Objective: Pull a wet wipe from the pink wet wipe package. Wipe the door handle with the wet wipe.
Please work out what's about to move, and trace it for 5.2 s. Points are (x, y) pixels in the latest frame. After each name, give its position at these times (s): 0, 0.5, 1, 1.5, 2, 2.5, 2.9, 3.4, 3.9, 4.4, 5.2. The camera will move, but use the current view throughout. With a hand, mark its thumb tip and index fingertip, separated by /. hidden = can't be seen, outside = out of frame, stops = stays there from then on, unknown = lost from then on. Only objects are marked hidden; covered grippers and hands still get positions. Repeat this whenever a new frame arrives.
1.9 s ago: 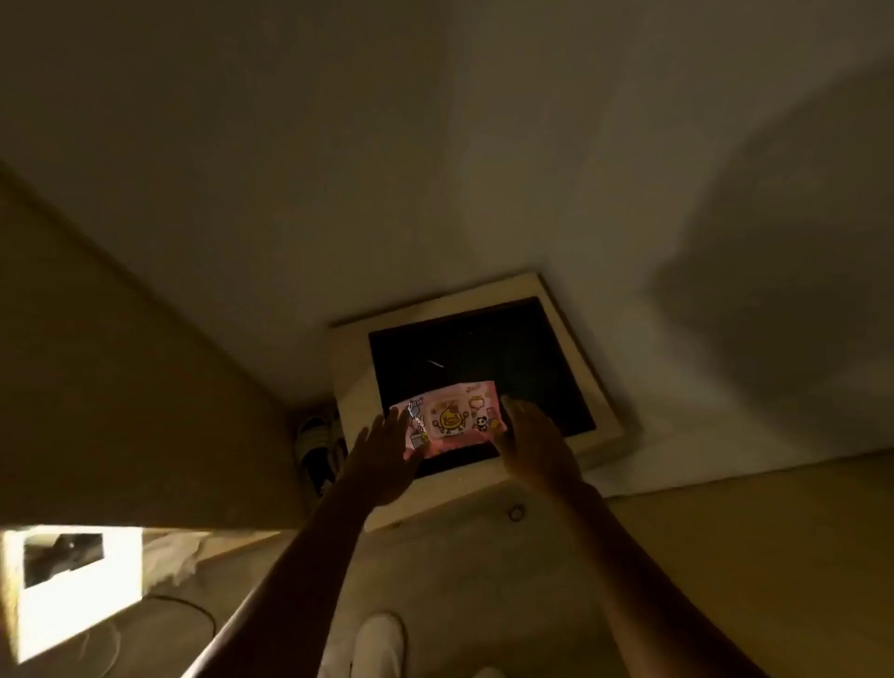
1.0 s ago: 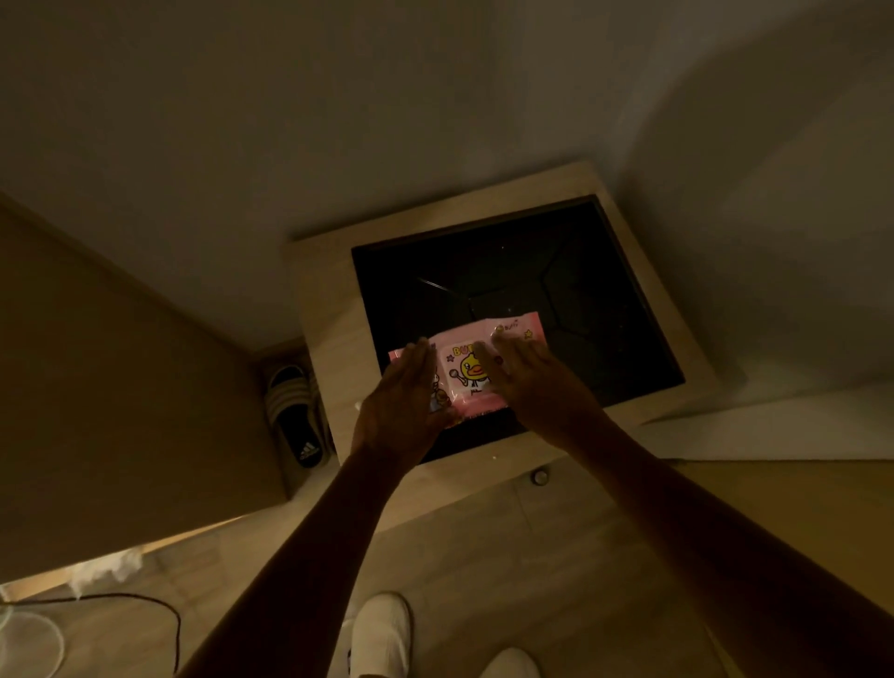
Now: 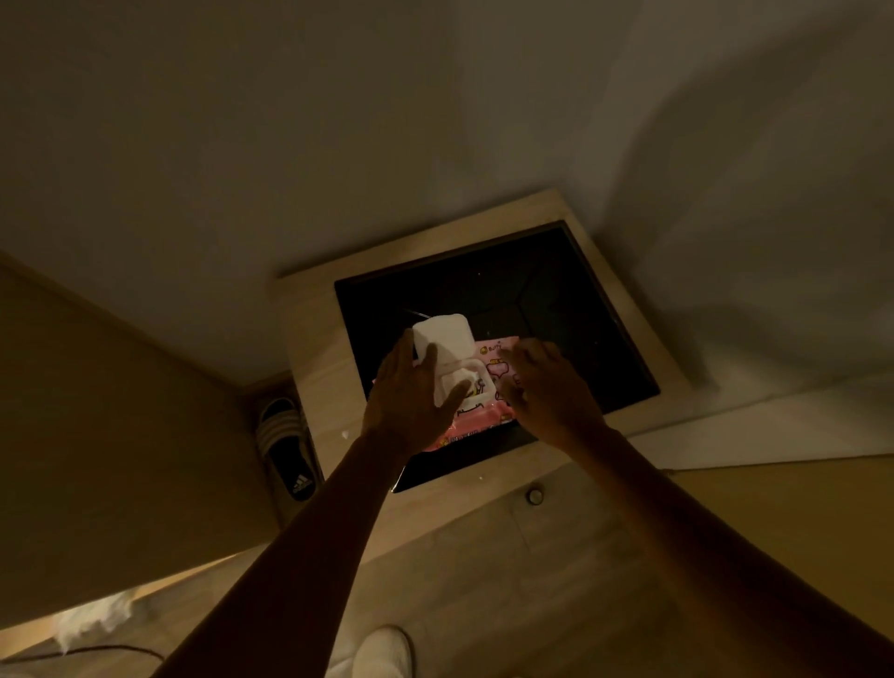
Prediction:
pink wet wipe package: (461, 390) (463, 393) (463, 393) (468, 394) (479, 398) (459, 400) stops
white wet wipe: (464, 380) (464, 380) (462, 389) (478, 374) (515, 358) (560, 346) outside hidden hidden hidden hidden
left hand: (468, 382)/(430, 342) (447, 389)/(430, 350) (455, 407)/(437, 353) (461, 413)/(441, 352) (465, 415)/(446, 355) (558, 369)/(553, 335) unknown
right hand: (502, 384)/(503, 352) (490, 375)/(490, 358) (461, 387)/(458, 378) (493, 359)/(490, 381) (522, 345)/(519, 348) (613, 337)/(612, 330) unknown

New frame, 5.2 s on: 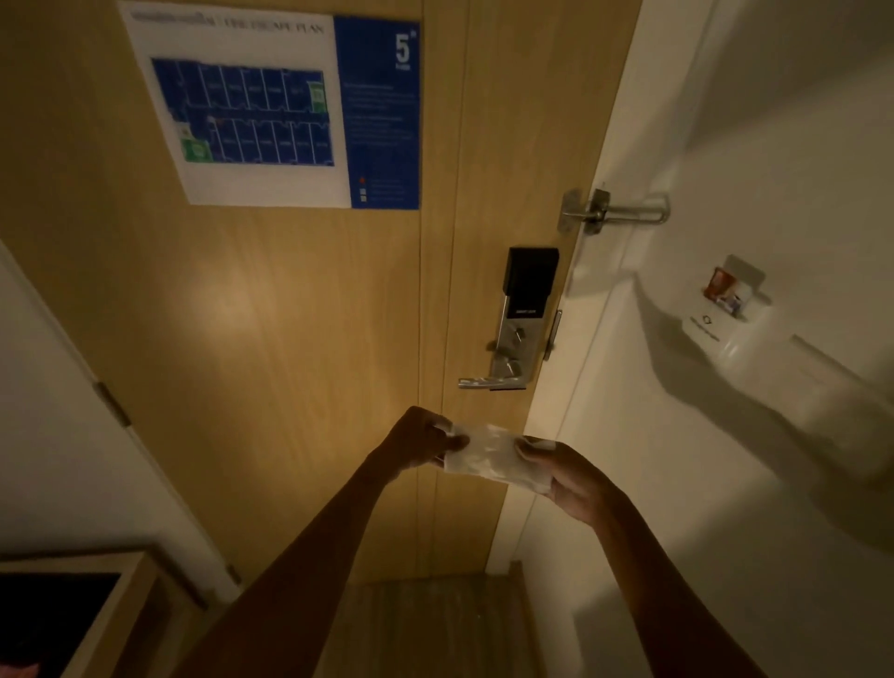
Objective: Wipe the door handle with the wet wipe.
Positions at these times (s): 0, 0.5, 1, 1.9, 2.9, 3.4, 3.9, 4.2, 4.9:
white wet wipe: (499, 456) (556, 413) (529, 363) (510, 364) (514, 368) (521, 369) (529, 371) (525, 372) (516, 371)
left hand: (463, 443)/(455, 433) (459, 399)/(459, 397) (457, 387)/(466, 387) (457, 389)/(465, 386) (454, 375)/(470, 383) (443, 363)/(464, 384) stops
right hand: (515, 443)/(501, 443) (562, 399)/(555, 410) (522, 385)/(522, 362) (502, 389)/(503, 362) (505, 406)/(507, 369) (514, 416)/(514, 379) (523, 418)/(527, 380) (513, 418)/(512, 381) (512, 400)/(509, 368)

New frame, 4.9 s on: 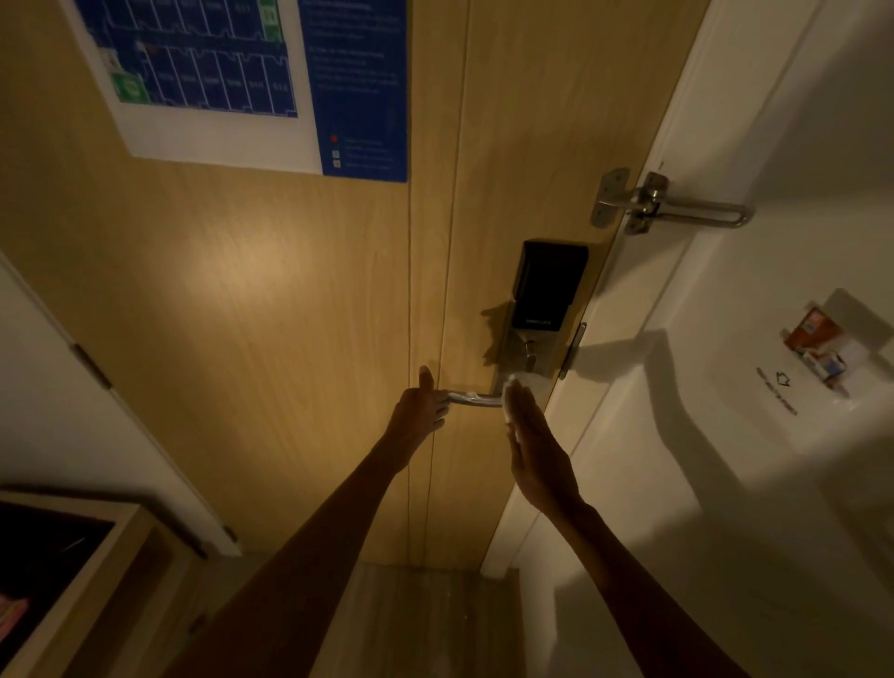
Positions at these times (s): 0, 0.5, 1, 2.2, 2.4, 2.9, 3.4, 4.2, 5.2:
white wet wipe: (517, 391) (481, 408) (475, 416) (511, 410) (461, 410) (471, 414) (457, 414) (454, 411) (455, 420)
left hand: (429, 368)/(458, 399) (416, 370)/(453, 397) (415, 370)/(453, 398) (417, 369)/(451, 398) (414, 368)/(451, 398) (408, 363)/(451, 399) (406, 361)/(451, 398) (406, 354)/(449, 398) (397, 351)/(445, 400)
right hand: (507, 426)/(509, 388) (470, 397)/(468, 378) (459, 400)/(464, 387) (497, 402)/(502, 384) (462, 381)/(462, 377) (461, 401)/(463, 391) (447, 395)/(450, 392) (447, 399)/(448, 394) (449, 404)/(457, 395)

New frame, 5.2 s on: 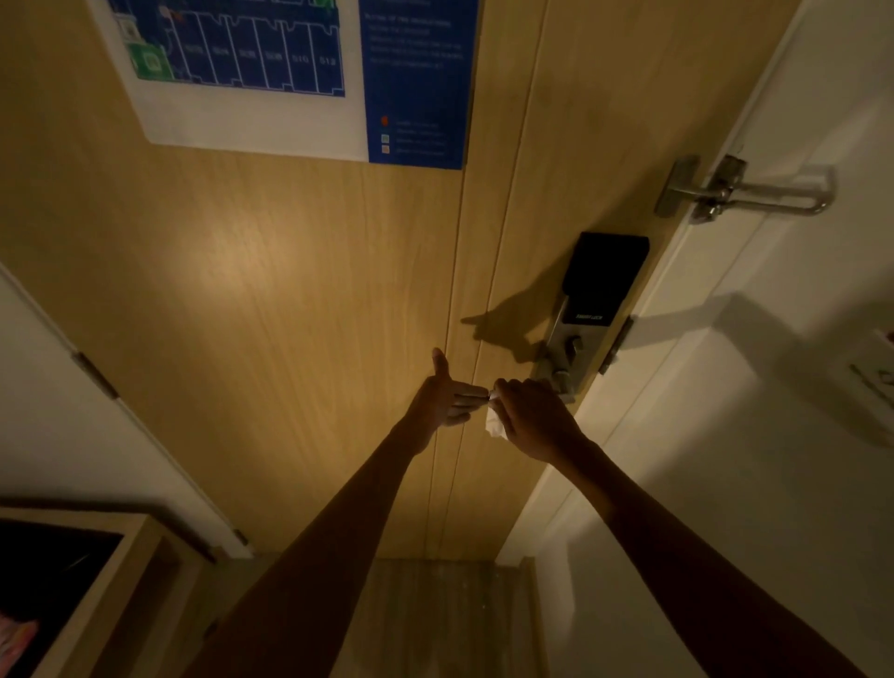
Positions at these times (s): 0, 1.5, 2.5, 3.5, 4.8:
white wet wipe: (497, 421) (487, 408) (526, 411) (528, 397) (493, 402)
right hand: (491, 405)/(498, 394) (480, 391)/(489, 386) (518, 404)/(514, 389) (525, 393)/(524, 393) (487, 391)/(488, 392)

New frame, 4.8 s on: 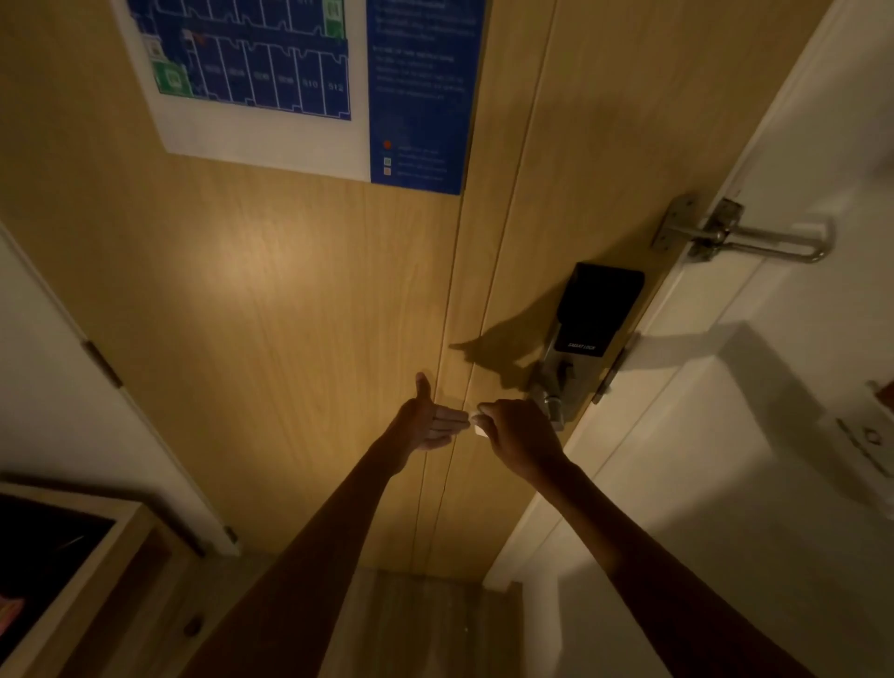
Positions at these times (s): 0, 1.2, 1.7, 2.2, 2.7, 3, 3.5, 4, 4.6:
white wet wipe: (481, 424) (485, 417) (491, 423) (490, 420) (487, 426) (487, 421) (494, 424) (487, 420) (532, 424)
right hand: (474, 412)/(477, 412) (478, 421)/(478, 414) (486, 419)/(493, 423) (485, 423)/(489, 416) (482, 423)/(485, 412) (480, 410)/(490, 418) (477, 432)/(485, 407) (480, 426)/(479, 414) (526, 442)/(527, 424)

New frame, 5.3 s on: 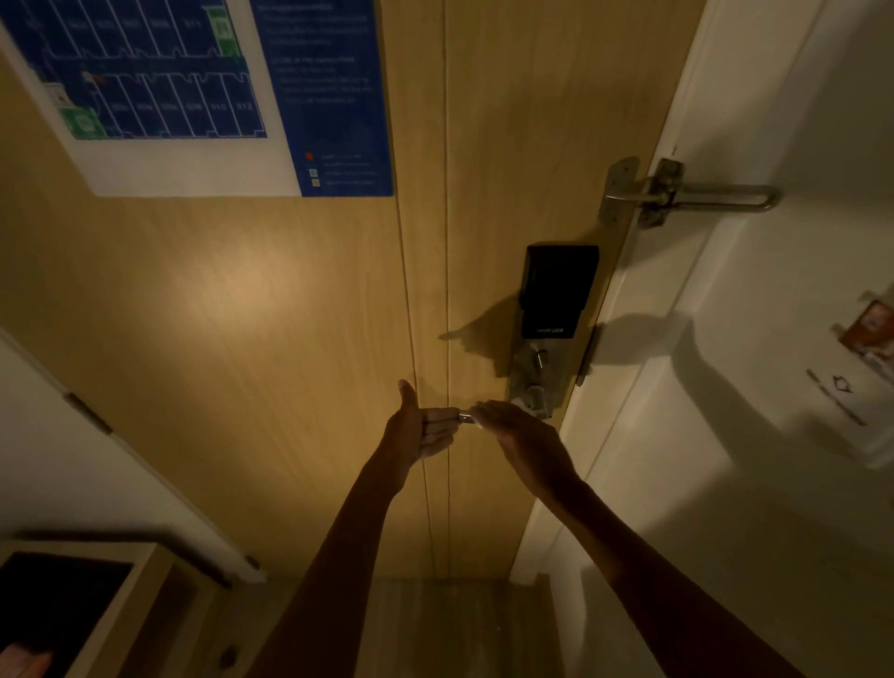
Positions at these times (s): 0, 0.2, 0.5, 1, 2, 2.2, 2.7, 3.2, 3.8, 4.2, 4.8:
white wet wipe: (482, 417) (550, 413) (534, 424) (528, 430) (560, 413) (519, 411) (490, 419) (489, 417) (467, 415) (465, 416) (459, 413)
right hand: (484, 435)/(475, 407) (549, 427)/(550, 404) (545, 415)/(546, 411) (551, 425)/(541, 430) (573, 414)/(574, 399) (520, 429)/(510, 401) (498, 432)/(492, 401) (493, 424)/(489, 409) (468, 409)/(469, 408) (460, 422)/(459, 416) (454, 423)/(454, 415)

